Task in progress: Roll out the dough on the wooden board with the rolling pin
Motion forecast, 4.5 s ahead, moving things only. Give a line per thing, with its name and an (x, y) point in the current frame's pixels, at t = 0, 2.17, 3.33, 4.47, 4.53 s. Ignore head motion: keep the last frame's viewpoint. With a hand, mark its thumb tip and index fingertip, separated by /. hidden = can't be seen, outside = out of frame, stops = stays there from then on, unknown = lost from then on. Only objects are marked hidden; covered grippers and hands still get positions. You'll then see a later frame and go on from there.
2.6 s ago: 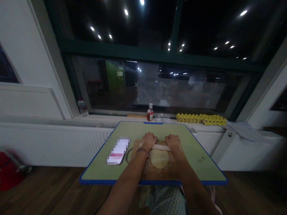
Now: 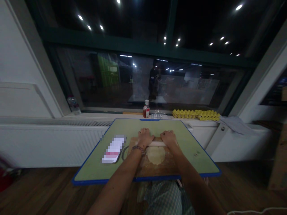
right hand: (161, 136)/(164, 136) (159, 143)/(157, 142) (163, 131)/(164, 132) (159, 133)/(162, 134) (159, 133)/(162, 134)

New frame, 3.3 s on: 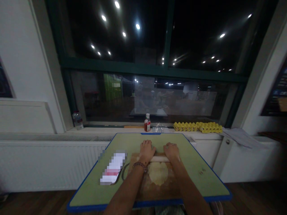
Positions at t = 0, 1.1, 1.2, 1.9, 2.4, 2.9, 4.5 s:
wooden rolling pin: (159, 159) (159, 159) (159, 159) (159, 159) (159, 159) (159, 159) (161, 166)
right hand: (166, 146)/(167, 147) (161, 148)/(164, 149) (161, 148)/(164, 149) (161, 147)/(164, 149) (161, 147)/(164, 149) (162, 146)/(164, 149) (163, 159)/(161, 153)

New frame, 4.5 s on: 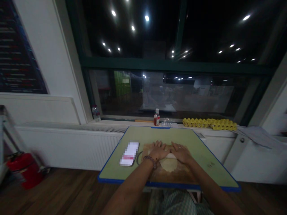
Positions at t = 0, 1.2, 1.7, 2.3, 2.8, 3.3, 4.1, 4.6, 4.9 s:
wooden rolling pin: (170, 156) (169, 155) (168, 152) stops
left hand: (170, 152)/(168, 147) (174, 162)/(169, 145) (166, 142)/(162, 137) (162, 139)/(160, 137) stops
right hand: (172, 150)/(170, 145) (172, 150)/(169, 147) (171, 142)/(171, 143) stops

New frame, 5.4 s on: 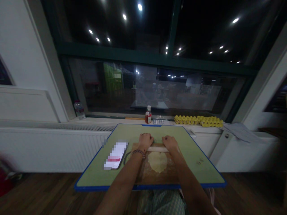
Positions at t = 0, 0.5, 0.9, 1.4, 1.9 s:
left hand: (153, 139)/(151, 137) (153, 138)/(151, 136) (152, 137)/(152, 128) stops

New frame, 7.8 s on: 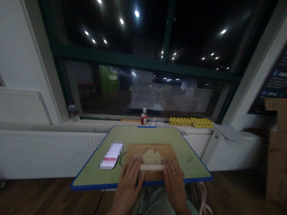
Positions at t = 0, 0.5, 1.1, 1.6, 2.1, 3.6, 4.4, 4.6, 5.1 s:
wooden rolling pin: (152, 167) (152, 171) (152, 169) (153, 163) (153, 158) (156, 161) (157, 159) stops
left hand: (141, 175)/(142, 160) (142, 182)/(142, 167) (141, 174)/(143, 162) (144, 162)/(144, 154) (145, 151)/(144, 146) (146, 158)/(145, 151) (144, 153)/(145, 153) stops
right hand: (166, 172)/(163, 161) (165, 176)/(165, 164) (166, 172)/(164, 161) (165, 161)/(162, 155) (162, 151)/(161, 149) (168, 154)/(165, 150) (172, 153)/(169, 149) stops

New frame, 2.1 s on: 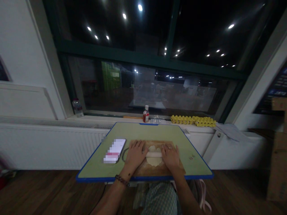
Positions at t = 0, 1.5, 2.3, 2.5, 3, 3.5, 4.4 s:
left hand: (146, 148)/(145, 142) (147, 155)/(146, 148) (145, 150)/(147, 149) stops
right hand: (163, 148)/(162, 146) (169, 151)/(167, 147) (173, 151)/(170, 147) stops

